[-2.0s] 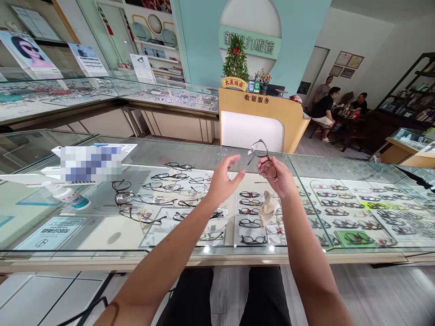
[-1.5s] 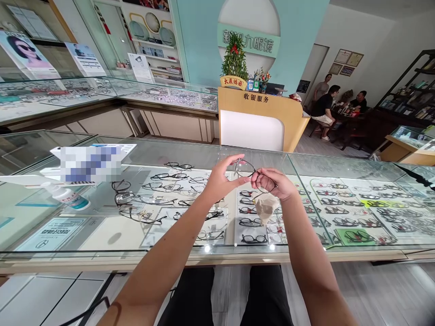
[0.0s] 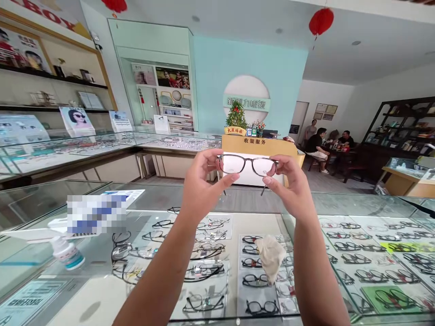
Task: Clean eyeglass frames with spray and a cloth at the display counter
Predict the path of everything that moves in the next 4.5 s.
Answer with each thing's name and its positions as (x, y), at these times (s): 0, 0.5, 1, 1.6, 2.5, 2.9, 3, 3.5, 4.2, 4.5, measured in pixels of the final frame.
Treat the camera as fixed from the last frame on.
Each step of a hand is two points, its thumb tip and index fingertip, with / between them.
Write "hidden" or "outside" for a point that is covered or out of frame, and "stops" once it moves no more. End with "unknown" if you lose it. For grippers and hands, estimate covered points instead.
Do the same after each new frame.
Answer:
right hand: (263, 178)/(270, 161) (265, 178)/(271, 157) (261, 179)/(264, 159) (258, 177)/(271, 156) (258, 175)/(268, 155) (259, 176)/(268, 155) (259, 175)/(270, 154) stops

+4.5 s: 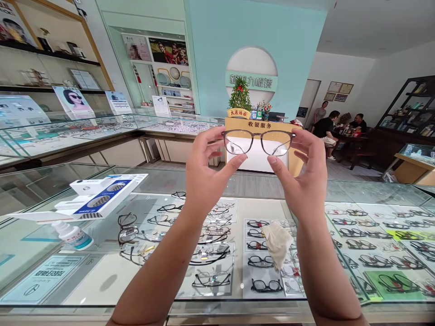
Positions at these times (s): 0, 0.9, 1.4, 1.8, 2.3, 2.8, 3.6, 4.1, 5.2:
black round-rim eyeglasses: (257, 143) (254, 142) (255, 143) (255, 142) (256, 143) (249, 149) (242, 189) (242, 190) (246, 204)
left hand: (245, 157)/(227, 131) (253, 157)/(223, 130) (249, 155)/(228, 135) (248, 156)/(227, 132) (247, 157)/(221, 128) (241, 161)/(220, 137) (235, 196)/(224, 180) (236, 196)/(225, 180) (243, 208)/(240, 187)
right hand: (272, 159)/(290, 129) (267, 160)/(276, 136) (269, 158)/(283, 136) (270, 157)/(283, 132) (287, 153)/(291, 129) (285, 145)/(276, 143) (263, 185)/(258, 187) (263, 185)/(255, 187) (250, 203)/(248, 206)

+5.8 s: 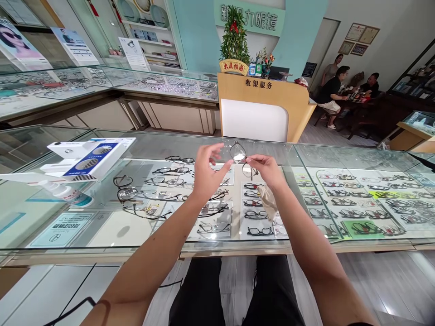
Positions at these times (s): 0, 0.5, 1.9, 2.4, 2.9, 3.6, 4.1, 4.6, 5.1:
black round-rim eyeglasses: (242, 160) (231, 156) hidden hidden hidden hidden hidden hidden hidden
eyeglasses with thin metal temples: (143, 211) (143, 211) (143, 211) (143, 211) (144, 229) (221, 159) (242, 154) (245, 156) (246, 157)
left hand: (231, 162)/(227, 148) (234, 161)/(234, 163) (213, 162)/(211, 162) (131, 219)/(144, 213) (135, 218)/(142, 218) (222, 163)/(213, 162) (243, 154)/(236, 158) (246, 156)/(241, 161) (247, 159)/(242, 163)
right hand: (245, 159)/(243, 161) (235, 167)/(230, 162) (256, 152)/(263, 170) unknown

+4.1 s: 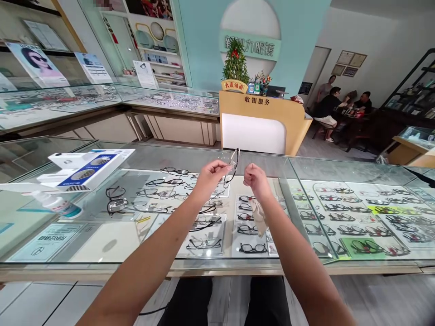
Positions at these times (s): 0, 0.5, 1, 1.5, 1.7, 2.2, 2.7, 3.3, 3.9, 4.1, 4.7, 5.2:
eyeglasses with thin metal temples: (232, 168) (235, 170) (236, 171) (233, 169) (233, 169) (234, 163) (237, 164) (241, 169) (220, 159) (221, 159) (236, 168) (247, 169)
left hand: (234, 167)/(228, 171) (237, 170)/(232, 174) (238, 172)/(233, 176) (235, 169)/(232, 173) (234, 169)/(231, 172) (228, 168)/(227, 172) (232, 169)/(231, 173) (236, 171)/(234, 175) (221, 159)/(218, 162) (223, 160)/(221, 163) (236, 171)/(236, 171) (187, 174)/(191, 167)
right hand: (246, 170)/(252, 175) (238, 175)/(251, 173) (240, 175)/(251, 173) (235, 175)/(247, 175) (237, 174)/(248, 174) (260, 165)/(263, 169) (241, 168)/(243, 174) (243, 170)/(245, 161) (251, 171)/(255, 166) (252, 168)/(260, 162) (232, 176)/(230, 172) (240, 171)/(240, 172)

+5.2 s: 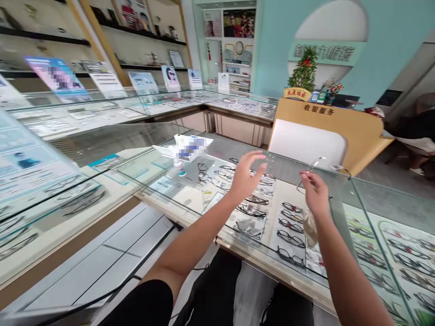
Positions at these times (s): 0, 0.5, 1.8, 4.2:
eyeglasses with thin metal temples: (313, 175) (314, 176) (310, 171) (327, 172)
small white spray bottle: (179, 168) (173, 172) (279, 163) (173, 172)
left hand: (266, 165)/(267, 160) (180, 167)/(169, 161) (274, 143)/(275, 172) (180, 169)/(178, 168)
right hand: (303, 175)/(300, 176) (306, 177)/(302, 178) (304, 173)/(298, 178) (326, 172)/(320, 173)

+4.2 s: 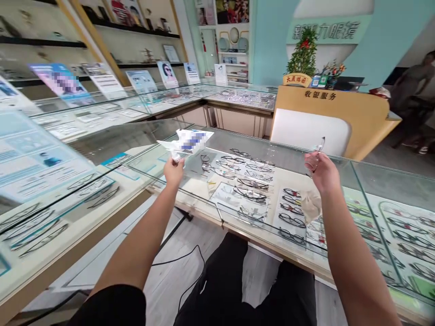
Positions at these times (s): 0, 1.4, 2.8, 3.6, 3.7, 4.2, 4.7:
eyeglasses with thin metal temples: (319, 154) (323, 154) (321, 153) (312, 154) (308, 154) (297, 156) (291, 158)
beige cleaning cloth: (311, 206) (311, 206) (294, 187) (283, 148) (283, 148) (285, 149) (281, 152)
left hand: (183, 160)/(181, 160) (275, 179)/(276, 174) (296, 179)/(290, 178) (281, 139)/(278, 139) (283, 139)/(277, 141) (286, 147)/(281, 149) (285, 152)/(281, 151)
right hand: (318, 153)/(313, 155) (326, 150)/(319, 152) (321, 151)/(314, 153) (311, 154)/(303, 159) (309, 154)/(301, 159) (296, 157)/(290, 163) (288, 159)/(283, 167)

